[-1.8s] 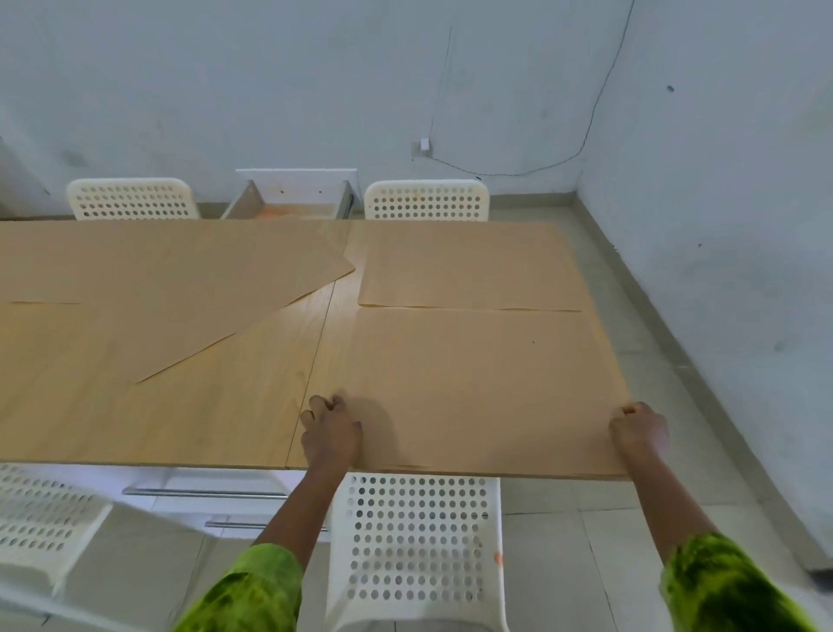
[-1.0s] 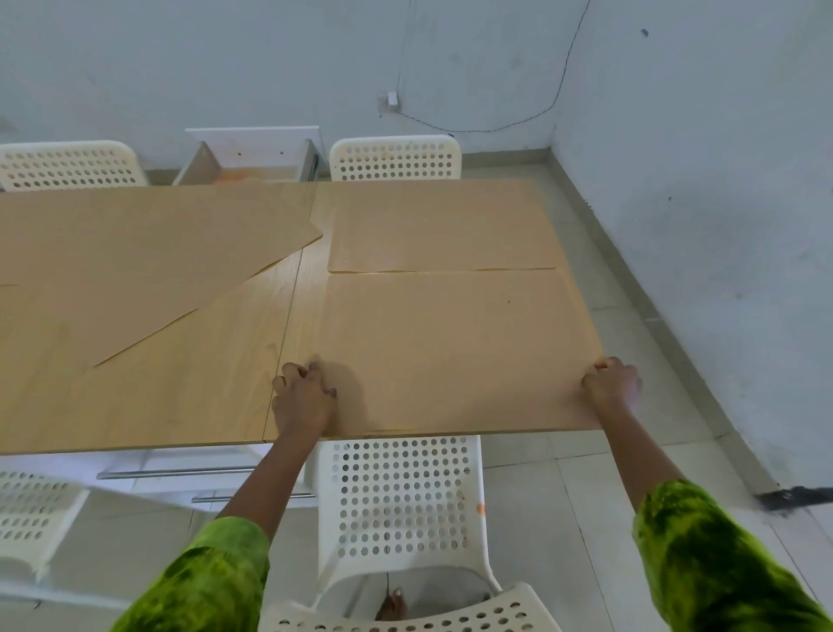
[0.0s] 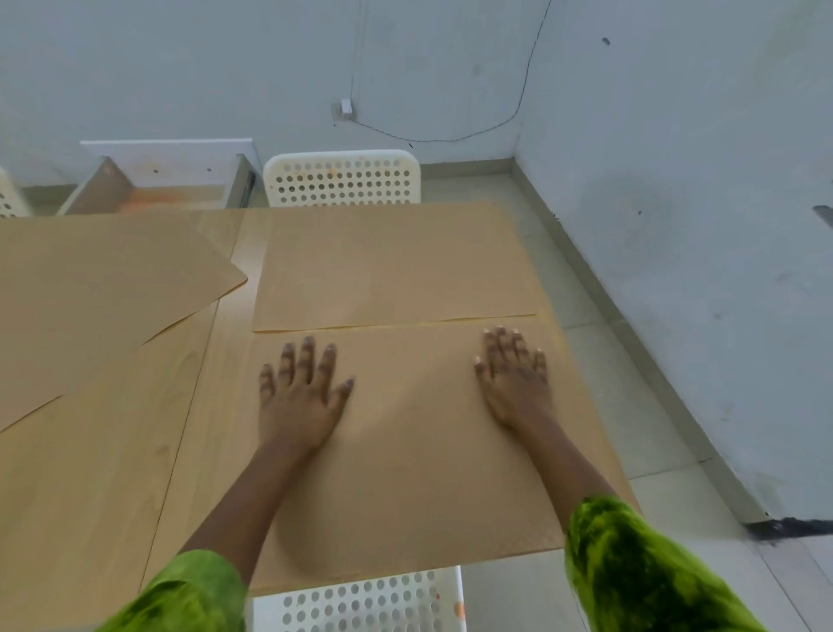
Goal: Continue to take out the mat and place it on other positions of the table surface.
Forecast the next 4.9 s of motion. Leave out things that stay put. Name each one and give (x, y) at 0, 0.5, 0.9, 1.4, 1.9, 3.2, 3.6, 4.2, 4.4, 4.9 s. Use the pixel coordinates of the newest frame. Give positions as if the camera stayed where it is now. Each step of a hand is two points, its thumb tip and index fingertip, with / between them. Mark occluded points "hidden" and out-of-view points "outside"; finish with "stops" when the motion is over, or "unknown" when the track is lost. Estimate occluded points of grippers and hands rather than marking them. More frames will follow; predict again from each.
tan placemat: (85, 302) (85, 302) (85, 302) (85, 302) (85, 302) (85, 302) (108, 324) (24, 324) outside outside
left hand: (348, 380)/(329, 341) (424, 484)/(410, 431) (344, 471)/(321, 429) (317, 480)/(288, 428) (141, 627)/(176, 598) outside outside outside outside outside
right hand: (481, 358)/(491, 328) (438, 468)/(441, 422) (521, 473)/(538, 420) (523, 466)/(537, 425) (366, 574)/(327, 591) outside (27, 359)/(37, 353) (96, 283)/(140, 274) (32, 300)/(53, 305) outside

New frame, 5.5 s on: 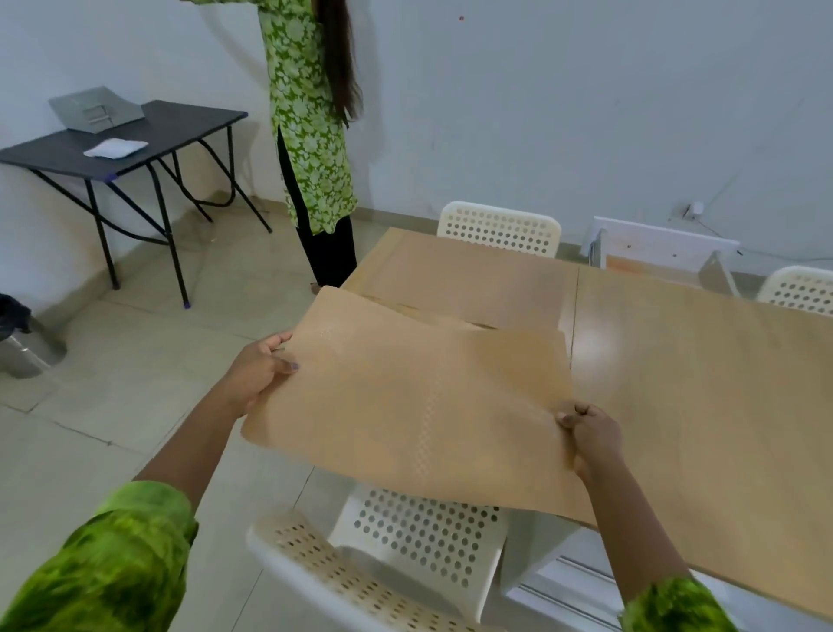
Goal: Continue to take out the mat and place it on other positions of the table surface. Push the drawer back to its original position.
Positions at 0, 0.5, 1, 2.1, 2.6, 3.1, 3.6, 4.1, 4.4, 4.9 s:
tan placemat: (423, 404) (414, 384) (427, 384) stops
left hand: (296, 371)/(301, 334) (303, 344)/(312, 318) (326, 354)/(325, 331) (342, 344)/(338, 326) (403, 337)/(417, 324) (388, 333)/(388, 321) (378, 375)/(379, 359) (346, 360)/(347, 339) (341, 349)/(341, 333) (222, 293)/(238, 295)
right hand: (560, 416)/(559, 403) (528, 416)/(536, 403) (542, 413)/(549, 408) (524, 391)/(541, 385) (447, 345)/(465, 327) (488, 352)/(515, 342) (469, 397)/(505, 387) (487, 405)/(520, 392) (465, 394)/(486, 384) (311, 330)/(307, 322)

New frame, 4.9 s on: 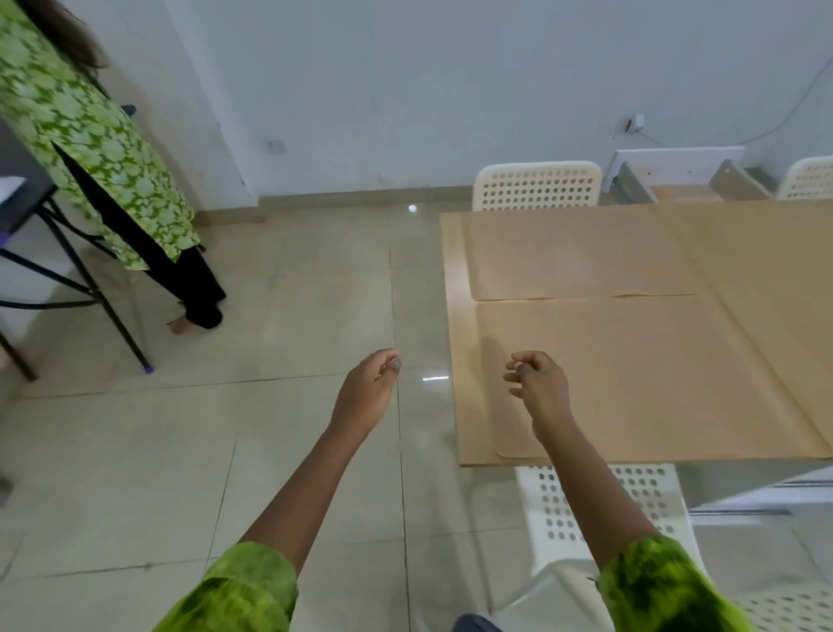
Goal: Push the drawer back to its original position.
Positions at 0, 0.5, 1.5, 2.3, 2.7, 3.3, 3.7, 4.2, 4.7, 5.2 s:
white drawer with metal handle: (683, 180) (683, 180) (683, 180) (683, 180) (683, 180) (683, 180) (683, 180) (683, 180) (691, 182) (697, 196)
left hand: (395, 359)/(400, 354) (343, 266)/(354, 265) (371, 91)/(379, 92) (475, 49)/(481, 53) (536, 57)/(540, 62) (653, 87)/(654, 92) (691, 121)/(687, 126) (704, 131)/(698, 145) (724, 133)/(719, 152) (744, 143)/(731, 169)
right hand: (523, 368)/(510, 359) (448, 284)/(435, 276) (439, 129)/(431, 118) (512, 83)/(508, 74) (556, 93)/(555, 82) (639, 127)/(641, 119) (658, 138)/(660, 137) (646, 141)/(650, 137) (656, 142)/(649, 159) (667, 149)/(660, 168)

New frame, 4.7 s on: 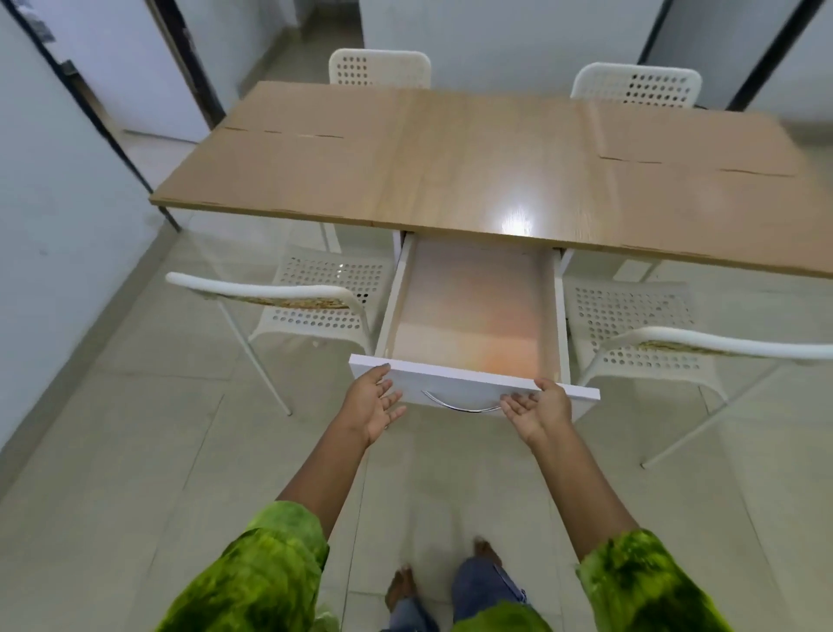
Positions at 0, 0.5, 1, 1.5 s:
white drawer with metal handle: (475, 326) (476, 310) (477, 283) (475, 273)
left hand: (390, 368)/(388, 371) (412, 305)/(403, 330) (429, 244)/(422, 263) (421, 212)/(428, 232)
right hand: (528, 381)/(521, 389) (533, 337)/(520, 350) (527, 271)/(520, 289) (540, 230)/(518, 249)

